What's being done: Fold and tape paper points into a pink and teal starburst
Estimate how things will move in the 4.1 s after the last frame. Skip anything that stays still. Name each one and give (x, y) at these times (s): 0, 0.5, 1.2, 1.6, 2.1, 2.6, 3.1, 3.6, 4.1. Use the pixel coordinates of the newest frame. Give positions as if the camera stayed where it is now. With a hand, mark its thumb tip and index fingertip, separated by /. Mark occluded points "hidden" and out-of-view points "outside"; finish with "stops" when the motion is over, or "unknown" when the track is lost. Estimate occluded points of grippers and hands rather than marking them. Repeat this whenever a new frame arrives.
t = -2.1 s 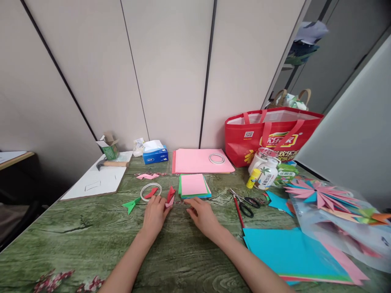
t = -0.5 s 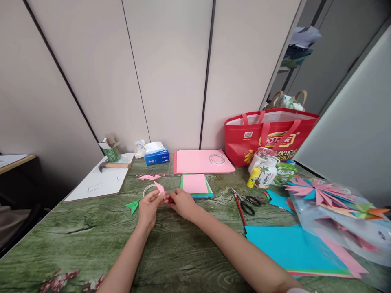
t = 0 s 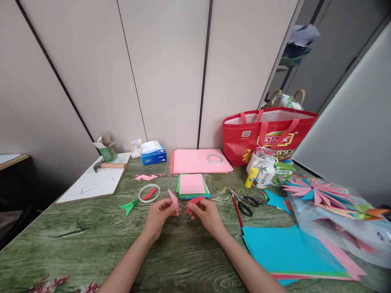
pink folded paper point: (173, 199) (178, 202) (179, 202) (180, 203) (179, 205) (179, 204) (176, 199) (178, 202) (179, 202)
red folded paper point: (195, 201) (190, 202) (187, 203) (188, 203) (187, 204) (187, 204) (186, 199) (184, 201) (185, 202)
left hand: (178, 205)/(178, 204) (183, 209)/(183, 208) (185, 211)/(184, 210) (185, 211)/(185, 213) (185, 212)/(184, 214) (185, 212)/(184, 214) (179, 206)/(181, 206) (181, 208)/(184, 207) (182, 209)/(183, 213)
right hand: (189, 205)/(188, 206) (184, 211)/(185, 214) (182, 214)/(183, 213) (183, 216)/(183, 215) (183, 217)/(182, 218) (182, 217)/(180, 215) (189, 206)/(185, 199) stops

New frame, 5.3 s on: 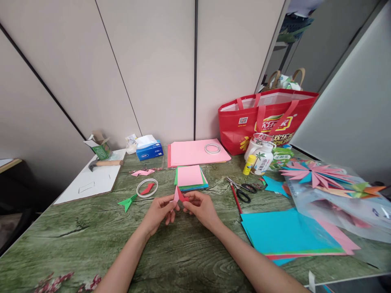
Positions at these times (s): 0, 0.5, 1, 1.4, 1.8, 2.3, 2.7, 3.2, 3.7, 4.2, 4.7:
left hand: (179, 203)/(181, 205) (180, 202)/(184, 200) (182, 203)/(186, 196) (182, 203)/(185, 199) (181, 204)/(184, 201) (182, 203)/(182, 204) (185, 204)/(179, 199) (180, 200)/(180, 198) (179, 199)/(178, 199) stops
right hand: (183, 203)/(184, 199) (185, 201)/(181, 199) (185, 200)/(185, 196) (183, 203)/(184, 194) (181, 206)/(185, 200) (180, 210)/(182, 200) (179, 213)/(179, 203) (183, 201)/(179, 199) (181, 206)/(179, 205) stops

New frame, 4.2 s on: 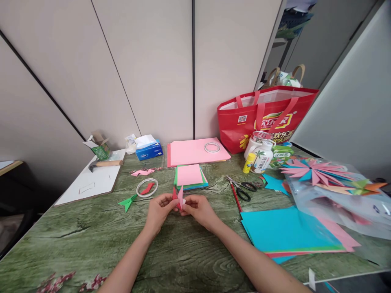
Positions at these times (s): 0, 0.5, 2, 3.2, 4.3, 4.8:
pink folded paper point: (181, 196) (178, 197) (180, 193) (133, 180) (160, 185) (166, 188)
red folded paper point: (175, 195) (173, 196) (172, 196) (126, 189) (153, 190) (160, 193)
red folded paper point: (147, 189) (147, 189) (147, 189) (143, 191) (171, 189) (177, 186)
white tape roll: (147, 187) (147, 187) (147, 187) (143, 193) (159, 178) (159, 178)
left hand: (180, 201)/(179, 200) (180, 203)/(178, 201) (181, 202)/(181, 208) (140, 185)/(140, 185) (165, 192)/(167, 189) (170, 195)/(171, 196)
right hand: (180, 207)/(179, 206) (179, 207)/(177, 207) (182, 203)/(185, 201) (150, 191)/(143, 193) (172, 195)/(173, 188) (176, 196)/(177, 191)

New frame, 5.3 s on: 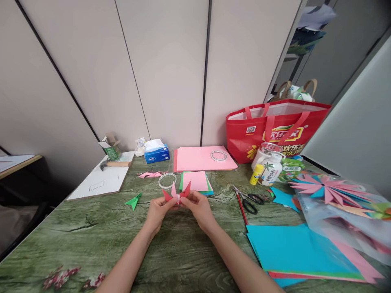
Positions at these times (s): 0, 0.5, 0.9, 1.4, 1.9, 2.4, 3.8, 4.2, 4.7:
pink folded paper point: (174, 192) (176, 193) (176, 193) (175, 193) (174, 194) (175, 194) (177, 193) (157, 182) (137, 179)
red folded paper point: (167, 196) (168, 196) (169, 197) (168, 197) (168, 197) (169, 197) (170, 197) (151, 188) (131, 187)
red folded paper point: (186, 191) (192, 192) (185, 194) (184, 194) (183, 194) (184, 195) (185, 194) (164, 185) (143, 177)
green folded paper point: (133, 201) (133, 201) (133, 201) (133, 201) (133, 201) (133, 201) (133, 201) (133, 201) (151, 202)
left hand: (177, 200)/(179, 200) (178, 201)/(180, 201) (179, 201)/(180, 201) (178, 201)/(179, 201) (177, 201)/(179, 201) (178, 202)/(180, 202) (181, 205)/(182, 205) (164, 193)/(164, 195) (146, 188)/(147, 192)
right hand: (182, 199)/(182, 196) (186, 193)/(189, 194) (186, 193)/(180, 196) (182, 197)/(179, 200) (180, 205)/(179, 200) (180, 203)/(181, 202) (180, 202)/(184, 200) (177, 186)/(171, 190) (138, 208)/(136, 206)

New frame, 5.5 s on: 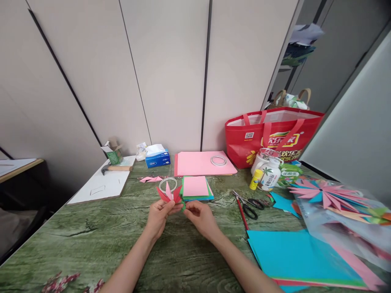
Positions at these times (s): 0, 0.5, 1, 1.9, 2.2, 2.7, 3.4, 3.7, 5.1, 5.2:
pink folded paper point: (169, 191) (175, 195) (177, 196) (180, 195) (180, 195) (179, 195) (179, 196) (171, 193) (128, 191) (128, 190)
red folded paper point: (164, 196) (169, 198) (171, 200) (174, 201) (174, 200) (173, 201) (173, 200) (165, 197) (125, 199) (124, 197)
red folded paper point: (177, 194) (184, 197) (185, 198) (188, 198) (188, 198) (187, 198) (186, 197) (179, 194) (134, 186) (134, 185)
green folded paper point: (185, 207) (190, 202) (190, 211) (196, 201) (196, 201) (196, 202) (193, 201) (184, 198) (139, 186) (140, 185)
left hand: (176, 202)/(178, 201) (181, 205)/(182, 204) (182, 206)/(184, 206) (185, 208)/(186, 209) (185, 208)/(187, 208) (185, 207)/(186, 208) (186, 206)/(183, 215) (177, 202)/(175, 211) (139, 193)/(143, 199) (138, 192)/(142, 199)
right hand: (184, 211)/(185, 213) (187, 210)/(189, 206) (191, 212)/(189, 209) (186, 208)/(191, 204) (186, 207)/(193, 207) (187, 206)/(192, 205) (185, 207)/(190, 208) (183, 210)/(188, 204) (157, 181)/(152, 180) (155, 183)/(151, 183)

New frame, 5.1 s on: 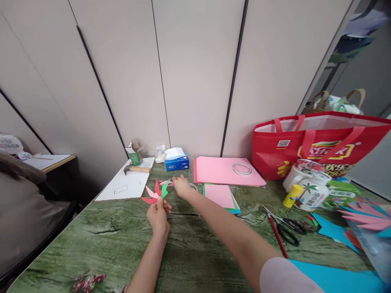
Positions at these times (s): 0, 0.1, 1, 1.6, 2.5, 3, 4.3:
pink folded paper point: (152, 193) (152, 191) (202, 198) (203, 200) (208, 199) (208, 199) (193, 193)
red folded paper point: (149, 200) (148, 198) (198, 205) (200, 206) (204, 206) (204, 206) (190, 199)
red folded paper point: (158, 188) (158, 187) (210, 195) (211, 198) (215, 198) (215, 198) (200, 192)
green folded paper point: (164, 189) (165, 188) (219, 199) (220, 201) (225, 201) (224, 201) (207, 195)
pink folded paper point: (170, 183) (170, 185) (236, 209) (235, 211) (239, 210) (238, 210) (217, 203)
left hand: (163, 195)/(166, 202) (162, 195)/(165, 202) (214, 206)/(216, 216) (215, 209)/(216, 216) (221, 210)/(220, 216) (220, 210)/(219, 214) (202, 200)/(201, 210)
right hand: (177, 184)/(172, 182) (175, 186)/(172, 185) (228, 211)/(227, 213) (224, 214)/(225, 212) (227, 213)/(228, 212) (225, 213)/(226, 212) (216, 224)/(219, 217)

